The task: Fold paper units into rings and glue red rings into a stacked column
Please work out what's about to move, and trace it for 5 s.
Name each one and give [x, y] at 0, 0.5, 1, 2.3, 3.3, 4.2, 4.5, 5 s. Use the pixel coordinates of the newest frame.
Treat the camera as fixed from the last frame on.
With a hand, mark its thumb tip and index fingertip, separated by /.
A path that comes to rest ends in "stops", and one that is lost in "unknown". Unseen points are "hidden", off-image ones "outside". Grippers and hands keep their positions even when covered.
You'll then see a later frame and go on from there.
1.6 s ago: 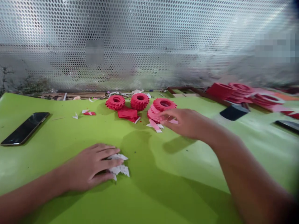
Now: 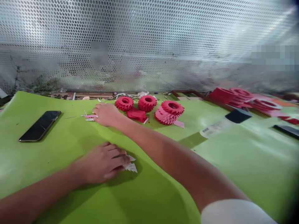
white paper unit strip with orange tip: [125, 161] [112, 149] [111, 151] [112, 147] [115, 149] [114, 155] stops
white paper unit strip: [131, 167] [124, 159] [129, 152] [131, 144] [138, 141] [129, 152] [127, 151] [137, 148]
white paper unit strip: [130, 158] [124, 147] [127, 138] stops
left hand: [124, 167]/[131, 161] [121, 142]/[118, 142] [108, 126]/[109, 134] [118, 148]/[121, 141] [120, 150]/[123, 145] [123, 159]/[125, 159] [124, 158]/[126, 157] [122, 153]/[123, 149]
right hand: [94, 117]/[95, 113] [125, 143]/[125, 140] [128, 148]/[127, 145] [129, 145]/[127, 144] [133, 142]/[129, 138] [133, 152]/[129, 152] [134, 154]/[130, 153] [126, 153]/[128, 154]

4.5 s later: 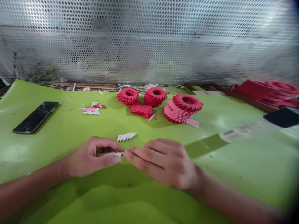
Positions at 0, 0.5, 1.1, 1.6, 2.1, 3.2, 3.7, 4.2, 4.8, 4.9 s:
white paper unit strip with orange tip: [111, 154] [112, 154] [117, 154] [107, 127] [108, 139] [111, 152] [111, 152] [112, 152] [110, 155] [110, 158]
white paper unit strip: [125, 154] [137, 151] [130, 150] [120, 169] [125, 191] [130, 152] [128, 152] [128, 151] [135, 157] [134, 159]
left hand: [121, 160]/[124, 158] [119, 154]/[121, 149] [119, 153]/[129, 146] [104, 130]/[112, 125] [114, 141]/[117, 136] [117, 157]/[121, 155] [115, 156]/[120, 154] [115, 157]/[119, 153] [120, 159]/[123, 157] [122, 161]/[124, 159]
right hand: [133, 156]/[129, 155] [124, 155]/[127, 154] [122, 158]/[122, 158] [121, 167]/[113, 160] [130, 185]/[130, 183] [137, 152]/[133, 150] [138, 154]/[132, 152] [136, 153]/[132, 151] [135, 160]/[131, 158] [134, 164]/[128, 161]

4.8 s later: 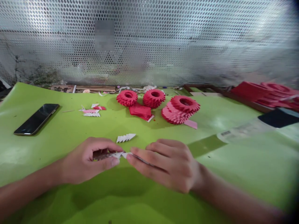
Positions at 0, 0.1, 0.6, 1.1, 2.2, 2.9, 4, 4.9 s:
white paper unit strip with orange tip: [110, 156] [110, 159] [115, 157] [110, 153] [110, 158] [112, 155] [89, 148] [81, 176]
white paper unit strip: [135, 157] [133, 160] [133, 155] [131, 154] [128, 158] [136, 150] [116, 156] [110, 148]
white paper unit strip: [125, 138] [125, 138] [125, 138] [125, 138] [125, 138] [125, 138] [127, 137] [141, 137]
left hand: [120, 160]/[123, 158] [121, 162]/[123, 160] [119, 158]/[122, 152] [119, 156]/[121, 154] [122, 161]/[125, 161] [119, 157]/[123, 150] [116, 158]/[119, 153] [114, 144]/[122, 147]
right hand: [135, 161]/[130, 158] [133, 164]/[128, 161] [123, 156]/[125, 161] [135, 153]/[132, 153] [137, 161]/[131, 158] [126, 155]/[125, 153] [133, 139]/[127, 137] [132, 144]/[136, 147]

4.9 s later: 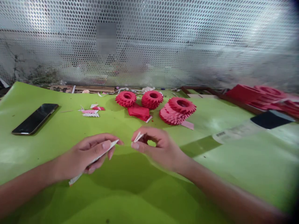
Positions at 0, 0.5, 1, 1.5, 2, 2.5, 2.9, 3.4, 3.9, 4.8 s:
white paper unit strip with orange tip: [79, 175] hidden hidden hidden hidden [70, 154] [69, 154] [105, 143] [108, 146] [116, 153]
white paper unit strip: [108, 147] [111, 150] [112, 151] [114, 163] [111, 164] [115, 159] [120, 166] [119, 145] [120, 152] [136, 149]
white paper unit strip: [139, 137] [135, 138] [140, 149] [130, 164] [127, 164] [139, 162] [137, 161] [138, 147] [134, 156] [175, 180]
left hand: [113, 144]/[121, 147] [111, 152]/[121, 143] [114, 152]/[117, 153] [117, 163]/[122, 164] [115, 164]/[120, 162] [116, 160]/[122, 158] [119, 166]/[123, 158] [105, 142]/[104, 137] [114, 155]/[109, 150] [123, 155]/[107, 169]
right hand: [130, 144]/[134, 147] [132, 137]/[131, 143] [133, 153]/[133, 152] [134, 162]/[129, 158] [132, 163]/[129, 159] [126, 171]/[125, 152] [116, 170]/[123, 175] [141, 150]/[141, 151] [130, 161]/[134, 166] [120, 154]/[135, 161]

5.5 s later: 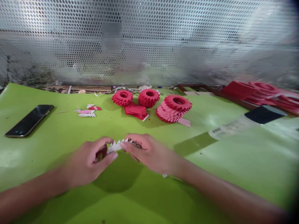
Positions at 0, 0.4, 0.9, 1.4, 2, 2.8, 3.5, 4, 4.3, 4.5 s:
white paper unit strip with orange tip: [112, 148] [108, 144] [112, 139] [117, 142] [116, 147] [116, 152] [112, 138] [113, 142] [109, 151] [110, 147]
white paper unit strip: [131, 142] [136, 167] [135, 163] [138, 169] [134, 172] [134, 175] [134, 154] [130, 141] [127, 146] [127, 141]
white paper unit strip: [164, 175] [151, 192] [147, 191] [144, 205] [132, 206] [136, 208] [149, 175] [160, 179] [171, 180] [180, 181]
left hand: [118, 151]/[113, 153] [110, 145]/[113, 142] [108, 147]/[96, 162] [110, 147]/[106, 156] [114, 151]/[104, 159] [115, 154]/[118, 149] [112, 141]/[105, 151] [115, 146]/[109, 156] [117, 154]/[108, 166] [116, 150]/[109, 163]
right hand: [119, 143]/[130, 154] [118, 143]/[121, 155] [120, 140]/[125, 152] [118, 150]/[125, 157] [117, 144]/[120, 159] [115, 151]/[123, 160] [119, 144]/[124, 155] [122, 141]/[125, 154] [119, 148]/[123, 157] [121, 141]/[129, 155]

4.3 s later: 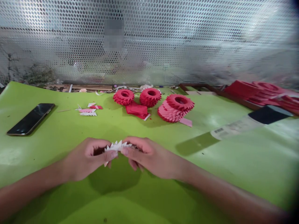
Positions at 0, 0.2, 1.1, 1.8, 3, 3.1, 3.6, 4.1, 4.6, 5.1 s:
white paper unit strip with orange tip: [110, 150] [111, 146] [106, 169] [110, 167] [120, 165] [120, 162] [128, 147] [129, 147] [124, 158] [114, 169]
white paper unit strip: [129, 146] [128, 140] [119, 147] [115, 142] [108, 147] [107, 146] [108, 141] [116, 157] stops
white paper unit strip: [174, 180] [182, 181] hidden hidden [125, 135] [125, 131] [119, 122] [106, 145] [104, 159] hidden
left hand: [119, 153]/[109, 165] [117, 149]/[110, 162] [122, 149]/[113, 163] [120, 147]/[114, 160] [117, 139]/[111, 150] [115, 137]/[110, 148] [108, 135]/[112, 143] [103, 138]/[112, 156] [103, 146]/[105, 170] [115, 159]/[105, 177]
right hand: [120, 147]/[124, 156] [123, 140]/[131, 154] [117, 147]/[126, 158] [121, 138]/[127, 150] [125, 129]/[124, 139] [128, 128]/[128, 141] [124, 136]/[128, 142] [121, 149]/[123, 150] [120, 161]/[119, 160] [118, 169]/[114, 171]

